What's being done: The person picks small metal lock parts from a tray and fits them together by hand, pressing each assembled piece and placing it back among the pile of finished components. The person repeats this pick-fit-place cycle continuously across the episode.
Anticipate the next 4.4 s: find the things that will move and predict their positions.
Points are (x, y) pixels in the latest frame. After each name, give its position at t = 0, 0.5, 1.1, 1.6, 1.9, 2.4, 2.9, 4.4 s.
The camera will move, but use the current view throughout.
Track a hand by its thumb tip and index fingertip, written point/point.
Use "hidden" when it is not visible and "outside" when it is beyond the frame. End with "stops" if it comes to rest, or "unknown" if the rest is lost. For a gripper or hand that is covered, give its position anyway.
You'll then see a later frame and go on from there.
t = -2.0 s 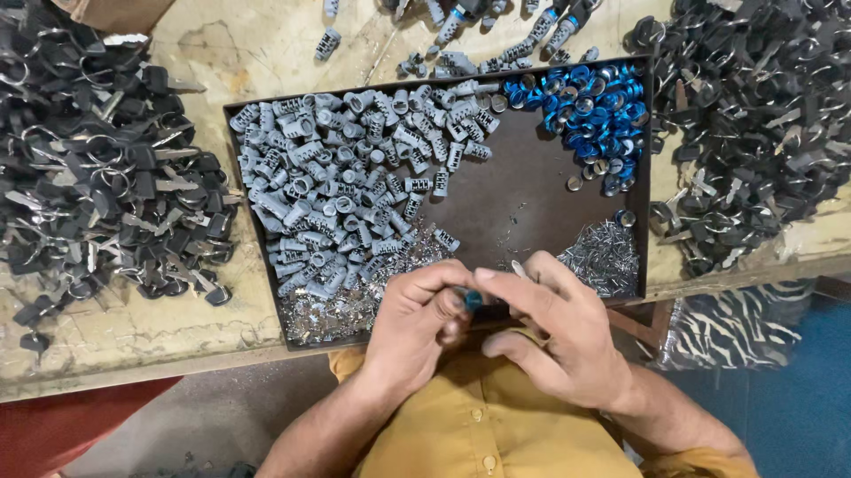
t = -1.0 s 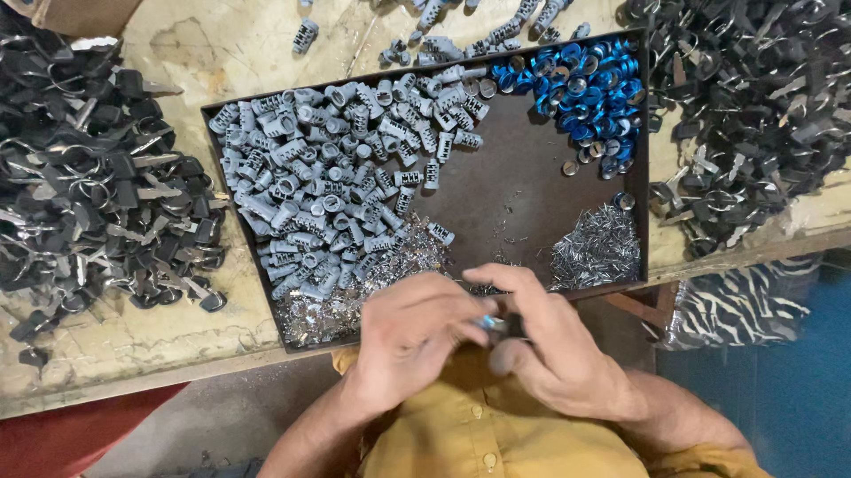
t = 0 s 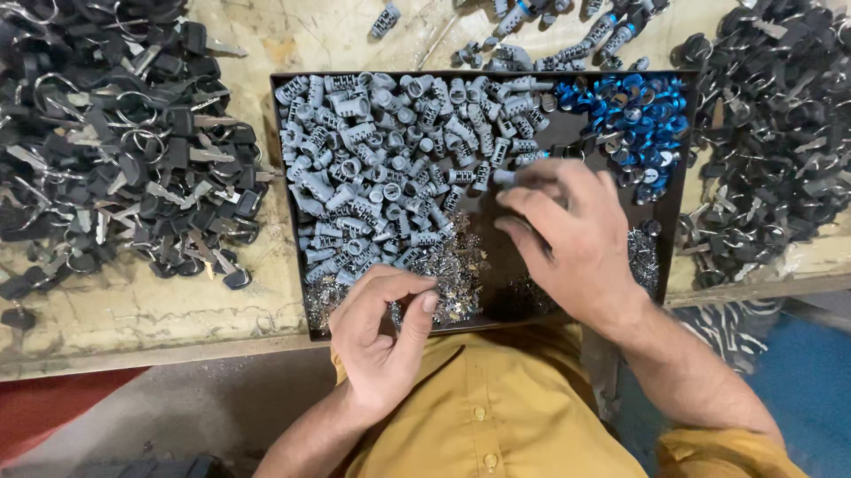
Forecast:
grey lock cylinder with blue cap: (505, 177) (531, 158) stops
pair of black keys on a ring: (560, 215) (571, 154) stops
grey slotted lock cylinder: (480, 236) (480, 236) (480, 236) (480, 236) (548, 199) (552, 174) stops
small metal lock shutter: hidden (469, 259) (480, 337) hidden hidden hidden hidden (530, 301)
left hand: (432, 291)/(425, 283) (434, 300)/(429, 289) (475, 338)/(473, 329) (486, 327)/(482, 325) (476, 316)/(471, 315) (475, 314)/(469, 318) (483, 319)/(477, 321) (515, 302)/(517, 305)
right hand: (508, 228)/(507, 201) (487, 274)/(475, 260) (492, 346)/(491, 336) (547, 263)/(561, 229) (562, 202)/(567, 176) (564, 225)/(566, 212) (560, 218)/(563, 211) (535, 303)/(545, 294)

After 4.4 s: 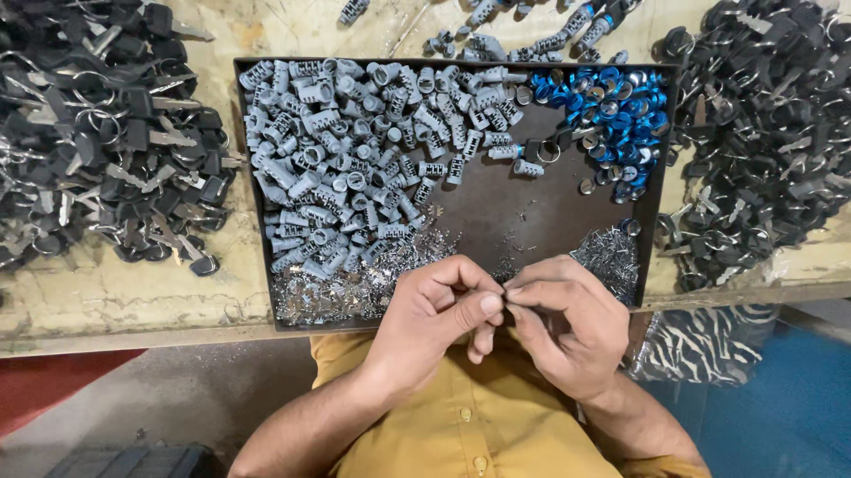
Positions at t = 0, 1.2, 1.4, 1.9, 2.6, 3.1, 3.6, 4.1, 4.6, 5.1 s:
small metal lock shutter: (505, 299) (491, 283) (508, 296) (512, 301) hidden hidden (514, 300) (525, 305) (553, 305) (550, 298)
left hand: (491, 300)/(493, 303) (486, 285)/(483, 290) (497, 296)/(494, 299) (502, 300)/(495, 300) (491, 291)/(488, 295) (485, 308)/(480, 309) (501, 294)/(502, 299) (517, 301)/(512, 303) (547, 303)/(543, 308) (542, 290)/(538, 299)
right hand: (510, 301)/(520, 292) (515, 300)/(518, 291) (525, 304)/(523, 295) (524, 305)/(525, 297) (604, 282)/(604, 258) (644, 260)/(647, 263) (519, 304)/(537, 296) (527, 308)/(541, 302) (554, 314)/(566, 309) (598, 278)/(611, 266)

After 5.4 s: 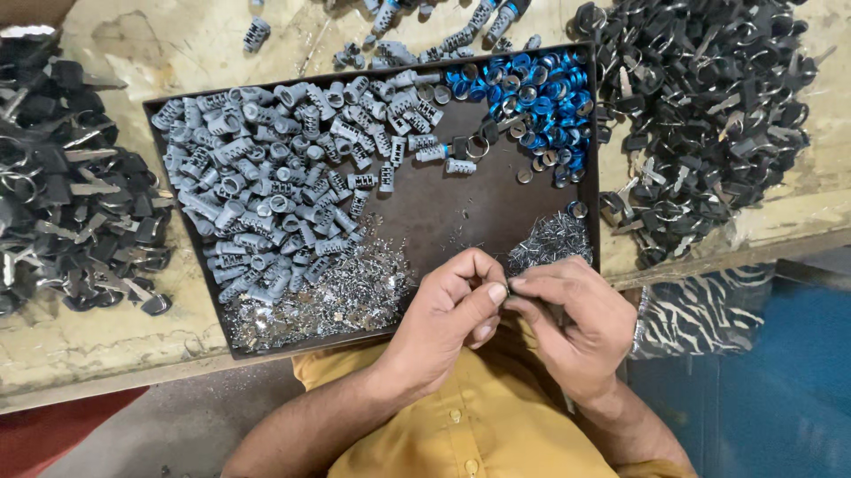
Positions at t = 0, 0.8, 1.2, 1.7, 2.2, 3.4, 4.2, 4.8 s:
pair of black keys on a ring: (476, 145) (476, 145) (476, 145) (476, 145) (476, 145) (476, 145) (500, 225) (461, 317)
grey slotted lock cylinder: (460, 166) (455, 161) (456, 284) (446, 302) (450, 299) (440, 313) (411, 267) (427, 305)
blue metal cap: (524, 175) (524, 175) (524, 175) (524, 175) (524, 175) (445, 307) (416, 267) (439, 302)
small metal lock shutter: (509, 287) (470, 289) (452, 290) (451, 303) hidden hidden hidden hidden
left hand: (502, 289)/(500, 296) (449, 285)/(443, 289) (447, 291)/(445, 296) (457, 309)/(431, 308) (443, 317)/(443, 300) (452, 317)/(430, 266) (418, 273)/(425, 262) (424, 302)/(435, 281)
right hand: (509, 299)/(523, 284) (478, 181)/(465, 153) (473, 285)/(458, 260) (482, 298)/(452, 279) (451, 313)/(468, 284) (464, 370)/(459, 301) (497, 254)/(509, 236) (491, 314)/(474, 297)

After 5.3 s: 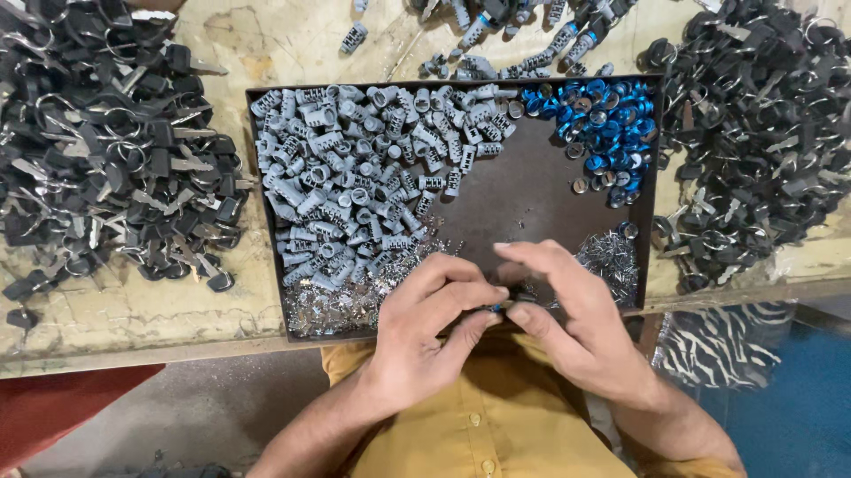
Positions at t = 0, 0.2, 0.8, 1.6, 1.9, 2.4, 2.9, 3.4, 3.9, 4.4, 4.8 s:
pair of black keys on a ring: (516, 307) (509, 308) (535, 292) (500, 300) (580, 162) hidden hidden hidden hidden hidden hidden
grey slotted lock cylinder: (487, 309) (481, 308) (489, 313) (469, 297) (536, 145) hidden hidden hidden hidden hidden hidden
blue metal cap: (496, 308) (496, 308) (494, 313) (484, 298) (559, 142) hidden hidden hidden hidden hidden hidden
small metal lock shutter: hidden hidden hidden hidden hidden hidden (438, 302) (464, 335) hidden hidden hidden
left hand: (490, 315)/(493, 295) (495, 313)/(492, 292) (485, 310)/(496, 313) (477, 315)/(481, 281) (424, 300)/(439, 272) (407, 312)/(417, 303) (433, 318)/(420, 301) (456, 344)/(454, 332) (467, 324)/(465, 323) (470, 320)/(463, 320) (476, 317)/(469, 318)
right hand: (523, 311)/(513, 258) (509, 301)/(490, 257) (471, 340)/(505, 299) (499, 316)/(484, 259) (564, 207)/(576, 152) (449, 291)/(434, 270) (456, 307)/(449, 292) (467, 342)/(471, 334) (518, 265)/(531, 234) (551, 230)/(557, 220) (537, 213)/(542, 206)

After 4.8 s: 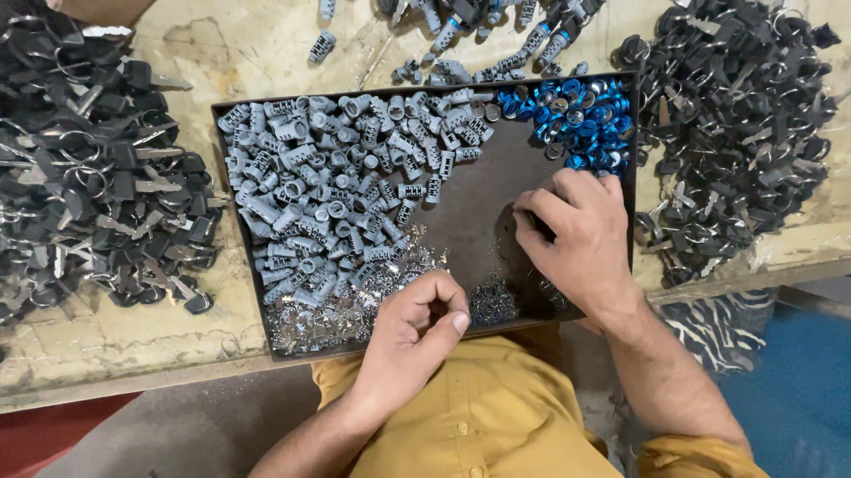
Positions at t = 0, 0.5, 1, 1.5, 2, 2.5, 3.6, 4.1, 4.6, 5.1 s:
grey slotted lock cylinder: hidden hidden hidden hidden hidden hidden hidden hidden (444, 193) (473, 300)
small metal lock shutter: hidden (493, 308) (496, 305) (493, 297) hidden hidden (496, 310) (495, 313) (454, 292) (458, 312)
left hand: (464, 321)/(457, 323) (488, 306)/(484, 309) (490, 305)/(487, 307) (482, 298)/(484, 302) (483, 299)/(482, 303) (474, 305)/(471, 307) (485, 310)/(488, 311) (488, 311)/(483, 313) (445, 291)/(446, 297) (452, 305)/(446, 314)
right hand: (521, 213)/(525, 206) (500, 313)/(506, 299) (509, 307)/(509, 295) (511, 302)/(509, 288) (560, 277)/(564, 257) (607, 284)/(608, 269) (497, 317)/(514, 309) (505, 316)/(515, 308) (451, 204)/(450, 177) (478, 307)/(468, 282)

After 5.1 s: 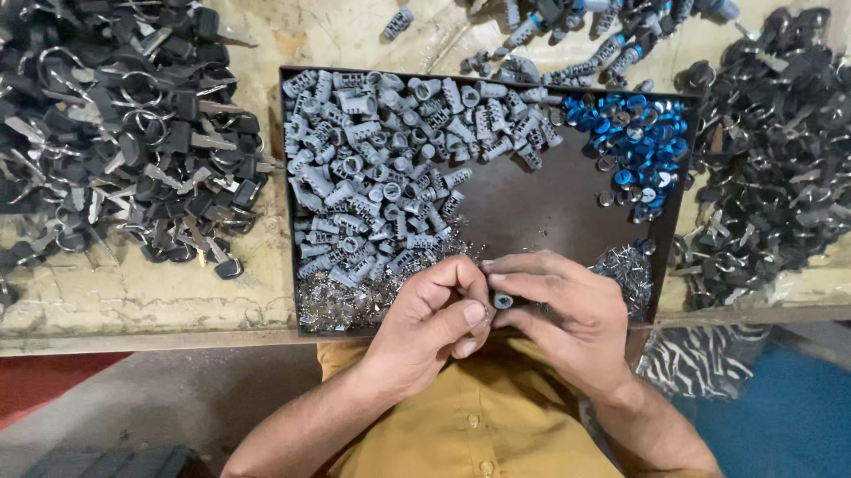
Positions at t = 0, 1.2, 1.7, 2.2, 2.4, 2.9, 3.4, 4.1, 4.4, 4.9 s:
grey slotted lock cylinder: (503, 300) (508, 321) (508, 332) (510, 324) (505, 325) (506, 306) (428, 313) (518, 319) (502, 324) (488, 297)
blue metal cap: (605, 199) (605, 199) (605, 199) (605, 199) (605, 199) (605, 199) (606, 202) (537, 312) (520, 320) (512, 295)
small metal lock shutter: (487, 311) (499, 323) hidden hidden hidden hidden hidden hidden hidden hidden
left hand: (482, 303)/(473, 311) (496, 330)/(476, 320) (500, 334)/(479, 326) (494, 322)/(484, 313) (494, 325)/(478, 316) (498, 319)/(500, 302) (464, 300)/(462, 294) (520, 331)/(516, 319) (508, 332)/(507, 270) (488, 303)/(495, 291)
right hand: (505, 308)/(501, 282) (503, 317)/(519, 300) (510, 329)/(528, 319) (506, 322)/(527, 309) (507, 323)/(528, 311) (508, 314)/(534, 306) (586, 231)/(598, 217) (528, 327)/(532, 301) (507, 366)/(522, 310) (667, 250)/(674, 232)

